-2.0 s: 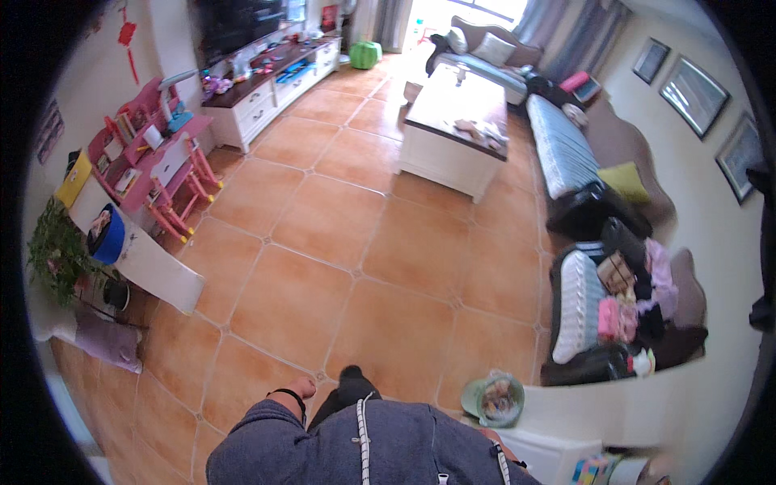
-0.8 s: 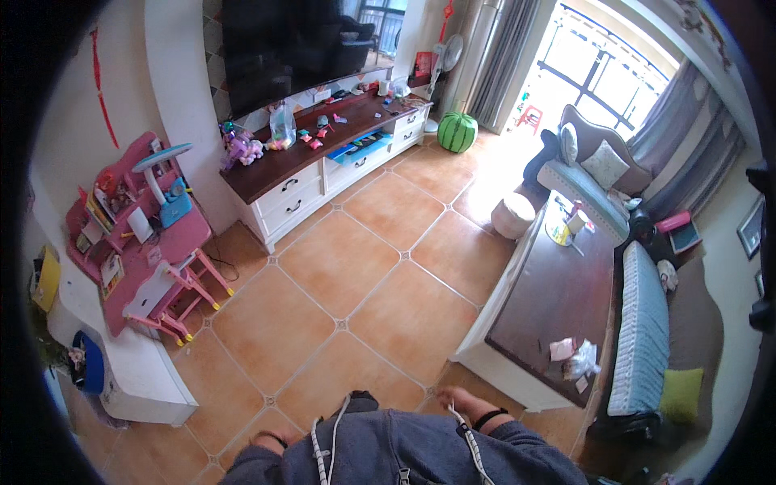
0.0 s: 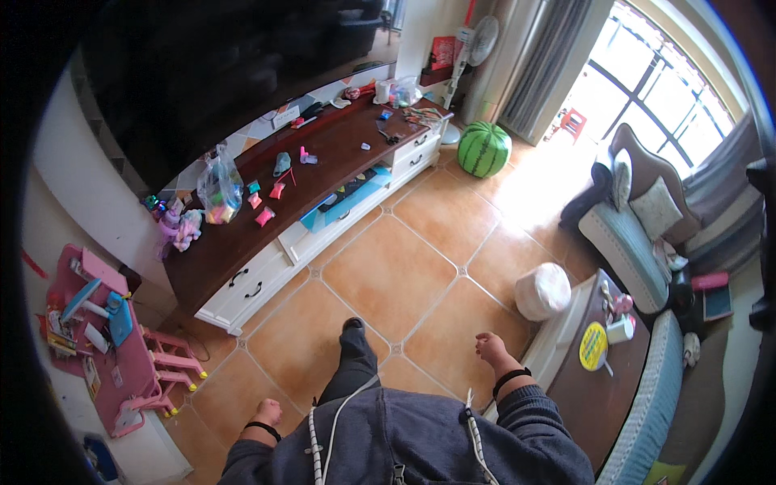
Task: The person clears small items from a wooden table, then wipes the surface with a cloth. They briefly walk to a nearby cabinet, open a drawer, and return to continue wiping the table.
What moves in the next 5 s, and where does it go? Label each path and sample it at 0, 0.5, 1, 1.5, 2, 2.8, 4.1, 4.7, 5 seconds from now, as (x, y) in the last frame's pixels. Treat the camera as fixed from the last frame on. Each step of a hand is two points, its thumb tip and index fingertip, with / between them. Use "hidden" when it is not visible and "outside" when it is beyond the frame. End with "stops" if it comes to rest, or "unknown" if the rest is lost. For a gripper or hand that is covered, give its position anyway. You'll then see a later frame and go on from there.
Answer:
colorful patterned cloth: (422, 116) (422, 116) (422, 116) (422, 116) (427, 119) (414, 132) stops
left hand: (281, 407)/(285, 407) (331, 214)/(330, 215) (360, 208)/(356, 210) (369, 179)/(346, 181) unknown
right hand: (476, 343)/(474, 340) (476, 267)/(474, 269) (471, 156)/(470, 160) (425, 125)/(423, 118) (429, 131)/(419, 125) (423, 140)/(413, 140) stops

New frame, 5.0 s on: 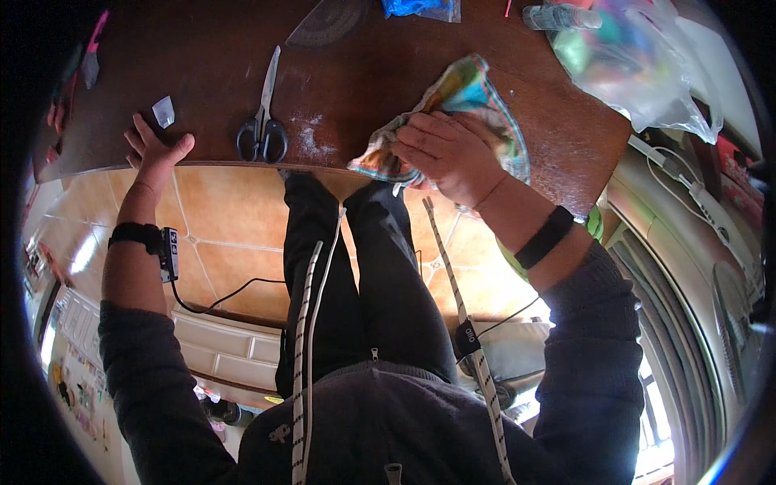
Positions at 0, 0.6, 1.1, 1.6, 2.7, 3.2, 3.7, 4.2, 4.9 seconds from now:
colorful patterned cloth: (451, 129) (455, 110) (437, 114) (355, 109) (250, 80) (285, 86) (363, 102) (391, 107) (287, 81)
black-handled scissors: (263, 119) (263, 119) (263, 119) (214, 111) (208, 129) (483, 79) (491, 49) stops
small clear bag with blue contents: (420, 8) (420, 8) (420, 8) (420, 8) (420, 8) (420, 8) outside outside outside
translucent bottle cap: (164, 112) (164, 112) (202, 63) hidden outside outside outside outside outside
right hand: (434, 171)/(412, 150) (418, 124)/(437, 70) (393, 152)/(418, 93) (284, 137)/(326, 81) (187, 132)/(189, 81) (240, 147)/(229, 109) (269, 145)/(263, 96) (284, 159)/(288, 117) (509, 33)/(552, 61)

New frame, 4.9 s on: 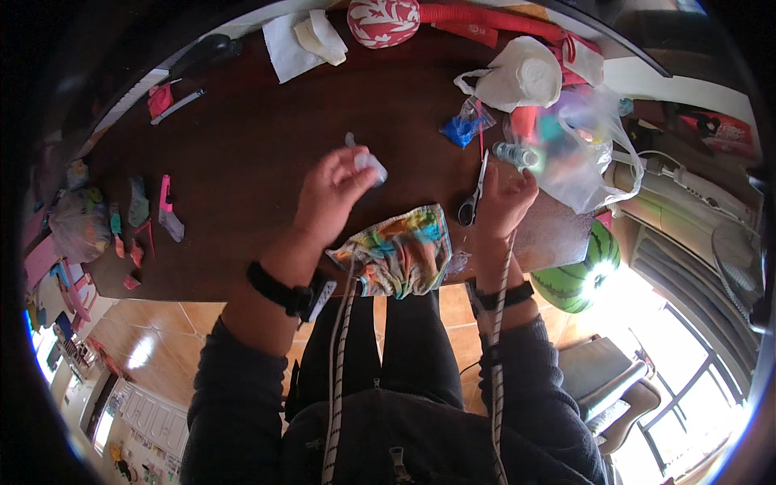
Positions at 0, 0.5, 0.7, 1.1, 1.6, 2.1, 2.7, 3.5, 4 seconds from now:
translucent bottle cap: (371, 169) (403, 188) (388, 205) (367, 226) (366, 242) (388, 247) (523, 182) stops
small clear spray bottle: (514, 154) (441, 201) (408, 211) (391, 241) (389, 248) (406, 254) (512, 177) stops
clear plastic protractor: (364, 196) (364, 196) (364, 196) (364, 196) (364, 196) (364, 196) (364, 196) (380, 232) (389, 253)
left hand: (371, 169)/(366, 152) (394, 198)/(392, 164) (386, 222)/(379, 182) (361, 232)/(359, 186) (364, 256)/(364, 226) (384, 261)/(396, 231) (338, 210)/(327, 179) (373, 276)/(372, 269) (371, 285)/(381, 261)
right hand: (488, 169)/(520, 172) (421, 207)/(451, 180) (404, 227)/(422, 194) (378, 252)/(389, 220) (384, 259)/(391, 229) (393, 267)/(398, 235) (495, 175)/(512, 169) (425, 273)/(432, 253) (399, 263)/(406, 238)

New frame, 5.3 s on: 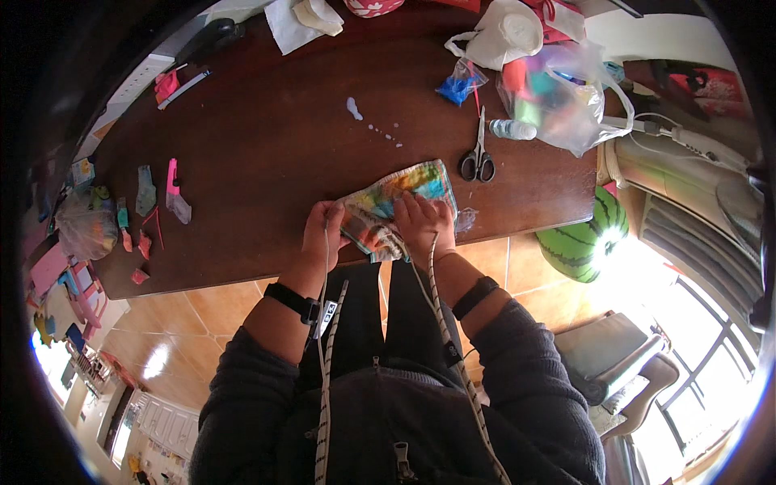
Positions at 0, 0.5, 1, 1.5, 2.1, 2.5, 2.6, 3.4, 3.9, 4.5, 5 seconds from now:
colorful patterned cloth: (390, 209) (394, 211) (390, 168) (374, 154) (366, 133) (363, 124) (361, 109) (282, 203) (392, 187) (381, 104) (221, 191)
clear plastic protractor: hidden (507, 159) (500, 180) (469, 152) (446, 82) hidden hidden hidden hidden hidden hidden
left hand: (338, 203)/(340, 206) (340, 176)/(335, 176) (339, 94)/(334, 90) (408, 183)/(423, 145) (406, 143)/(413, 103) (289, 213)/(294, 186) (268, 265)/(270, 245) (278, 320)/(281, 310) (309, 337)/(313, 328) (285, 341)/(289, 333) (235, 338)/(237, 331)
right hand: (402, 222)/(403, 202) (498, 171)/(494, 168) (510, 186)/(513, 183) (464, 159)/(465, 155) (438, 124)/(466, 107) (346, 122)/(399, 91) (340, 96)/(398, 62) (263, 230)/(249, 192) (370, 168)/(399, 127) (351, 77)/(396, 40) (209, 206)/(207, 161)

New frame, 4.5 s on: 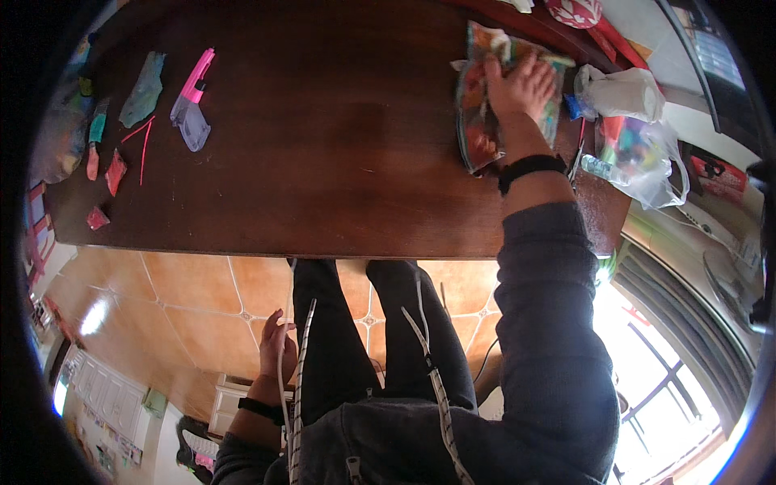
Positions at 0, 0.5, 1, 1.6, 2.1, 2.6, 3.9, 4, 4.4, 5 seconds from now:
colorful patterned cloth: (507, 97) (288, 117) (407, 211) (547, 235) (511, 232) (532, 243) (533, 247) (528, 238) stops
left hand: (283, 338)/(289, 329) (214, 327)/(218, 317) (238, 328)/(244, 321) (319, 221)/(304, 182) (389, 182)/(308, 138) (392, 187)/(312, 144) (395, 196)/(316, 143) stops
right hand: (480, 55)/(532, 44) (234, 137)/(257, 71) (363, 245)/(373, 186) (554, 230)/(578, 222) (491, 257)/(512, 235) (528, 251)/(534, 236) (537, 238)/(545, 234) (535, 235)/(543, 230) stops

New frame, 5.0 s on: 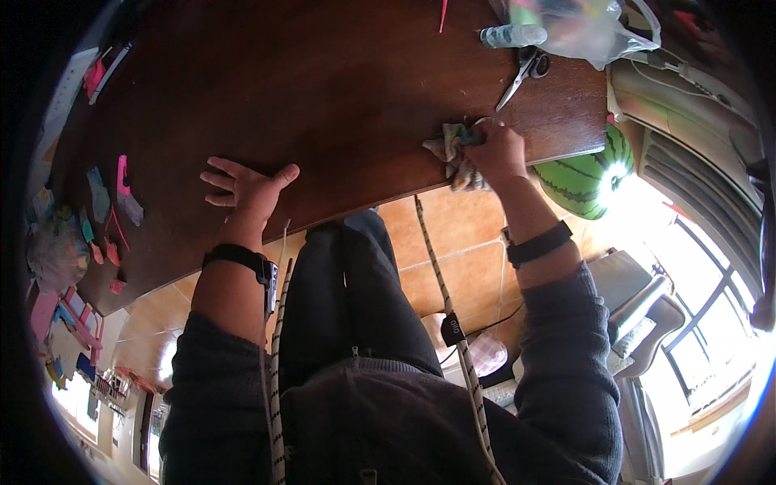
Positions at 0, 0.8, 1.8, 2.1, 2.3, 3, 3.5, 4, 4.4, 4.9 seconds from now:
colorful patterned cloth: (461, 153) (485, 159) (478, 166) (474, 165) (450, 167) (449, 164) (474, 160) (445, 155) (465, 153) (465, 151)
right hand: (476, 150)/(482, 136) (479, 157)/(486, 143) (479, 162)/(485, 147) (478, 163)/(484, 148) (468, 170)/(471, 152) (469, 164)/(471, 145) (473, 152)/(483, 136) (466, 151)/(473, 134) (468, 148)/(474, 132) (467, 144)/(472, 130)

